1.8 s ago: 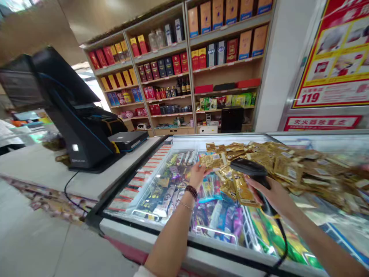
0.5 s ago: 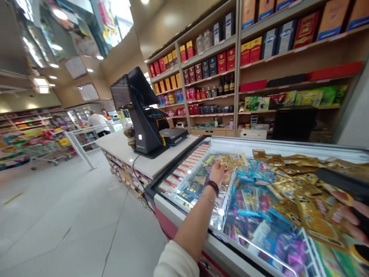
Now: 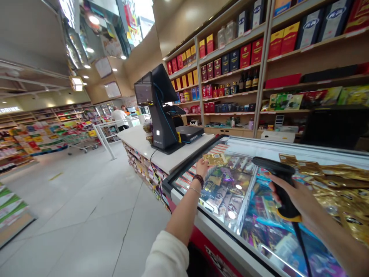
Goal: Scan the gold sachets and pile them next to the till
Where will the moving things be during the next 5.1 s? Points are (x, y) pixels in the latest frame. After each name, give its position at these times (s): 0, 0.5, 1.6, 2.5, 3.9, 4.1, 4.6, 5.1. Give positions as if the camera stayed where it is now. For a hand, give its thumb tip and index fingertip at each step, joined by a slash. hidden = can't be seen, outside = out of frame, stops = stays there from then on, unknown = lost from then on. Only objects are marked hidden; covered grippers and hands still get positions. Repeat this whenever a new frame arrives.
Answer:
black barcode scanner: (281, 178) hidden outside outside outside outside outside outside
gold sachet: (215, 159) (204, 166) stops
gold sachet: hidden hidden (322, 200) (345, 185) hidden (304, 177) stops
left hand: (210, 157)/(210, 157) (201, 166)/(195, 161) (325, 205)/(317, 194) (338, 190)/(332, 187) unknown

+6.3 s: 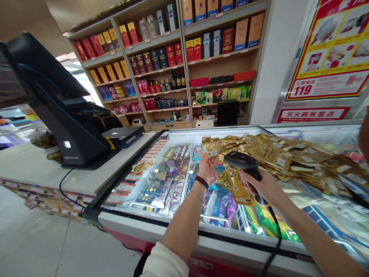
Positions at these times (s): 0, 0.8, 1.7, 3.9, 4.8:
black barcode scanner: (247, 168) hidden (200, 163) (285, 165) (245, 166)
gold sachet: (212, 148) (161, 156) (145, 169) stops
gold sachet: hidden hidden hidden (227, 162) (219, 147)
left hand: (205, 149)/(207, 146) (154, 159)/(156, 155) (147, 176)/(147, 171) (216, 160)/(216, 165) (211, 152)/(209, 153)

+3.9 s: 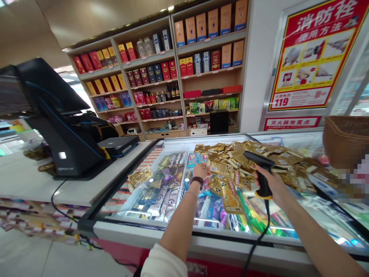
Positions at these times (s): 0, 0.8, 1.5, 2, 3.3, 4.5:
black barcode scanner: (261, 167) (230, 170) (232, 170) (218, 164) (252, 159) (252, 166)
gold sachet: (217, 167) (209, 154) (209, 154) (182, 156) (137, 178) (137, 178)
left hand: (208, 166)/(207, 170) (203, 159)/(201, 160) (203, 159)/(202, 161) (177, 161)/(177, 162) (200, 170)/(199, 164) (213, 164)/(207, 161)
right hand: (253, 166)/(254, 169) (223, 172)/(231, 181) (224, 173)/(233, 183) (209, 169)/(216, 170) (244, 157)/(246, 161) (244, 165)/(246, 169)

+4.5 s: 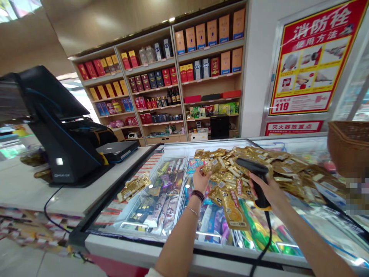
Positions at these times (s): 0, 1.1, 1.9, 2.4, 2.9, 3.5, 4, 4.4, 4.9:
black barcode scanner: (256, 175) (244, 178) (194, 171) (187, 176) (233, 163) (268, 171) (265, 172) (258, 173) (243, 177)
gold sachet: (211, 166) (211, 167) (148, 182) (134, 191) (131, 192) stops
left hand: (214, 171)/(208, 167) (208, 169)/(206, 170) (142, 185)/(136, 181) (129, 202)/(127, 196) (179, 174)/(178, 168) (232, 178)/(224, 172) unknown
right hand: (247, 173)/(249, 178) (236, 181)/(244, 193) (185, 173)/(193, 178) (179, 179)/(185, 184) (226, 161)/(229, 166) (260, 169)/(261, 173) (257, 170)/(256, 173) (250, 173)/(249, 175) (239, 185)/(248, 193)

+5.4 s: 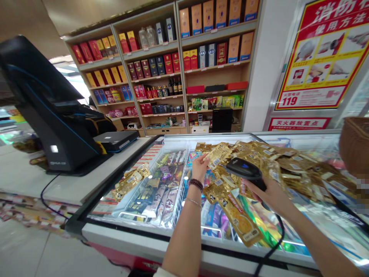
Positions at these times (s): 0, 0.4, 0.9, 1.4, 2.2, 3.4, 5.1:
black barcode scanner: (248, 172) (247, 173) (199, 167) (191, 166) (269, 169) (257, 169) (226, 162)
gold sachet: (219, 155) (215, 155) (156, 166) (132, 174) (130, 176) stops
gold sachet: hidden hidden hidden hidden (221, 173) (211, 159) (184, 163)
left hand: (211, 157)/(210, 155) (209, 156)/(208, 155) (154, 171)/(151, 167) (133, 182)/(130, 177) (221, 176)/(215, 166) (208, 161)/(203, 163) (181, 164)/(178, 164)
right hand: (243, 181)/(253, 191) (241, 179)/(251, 193) (189, 169)/(197, 177) (183, 168)/(188, 176) (262, 167)/(260, 169) (248, 170)/(252, 179) (215, 164)/(222, 168)

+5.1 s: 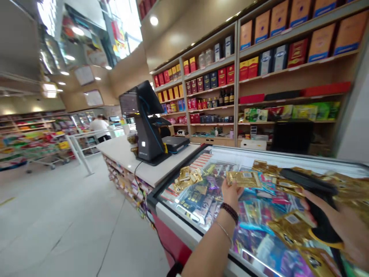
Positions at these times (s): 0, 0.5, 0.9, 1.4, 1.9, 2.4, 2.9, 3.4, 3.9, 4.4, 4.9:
black barcode scanner: (317, 196) (257, 186) (273, 189) outside outside outside (338, 213) (343, 215) (343, 214) (291, 189) (275, 187)
gold sachet: (244, 179) (181, 178) (180, 181) (179, 179) (179, 179) (179, 179) (179, 179) (179, 179) (179, 179) (179, 179) hidden
gold sachet: hidden hidden hidden hidden (293, 205) (272, 186) (273, 183) (273, 183) (271, 182) (213, 175) (175, 186)
left hand: (237, 179)/(233, 178) (182, 179)/(174, 173) (184, 182)/(177, 179) (274, 209)/(266, 195) (297, 212)/(291, 195) (266, 183)/(264, 182) (265, 182)/(264, 177) (263, 183)/(263, 178) (260, 183)/(261, 178) (207, 181)/(202, 170) (176, 188)/(174, 184)
right hand: (297, 193)/(307, 203) (246, 188)/(254, 193) (259, 187)/(266, 193) outside outside (361, 216)/(365, 230) (321, 213)/(337, 236) (324, 215)/(340, 237) (324, 214)/(340, 237) (274, 185)/(285, 199) (261, 181)/(270, 190)

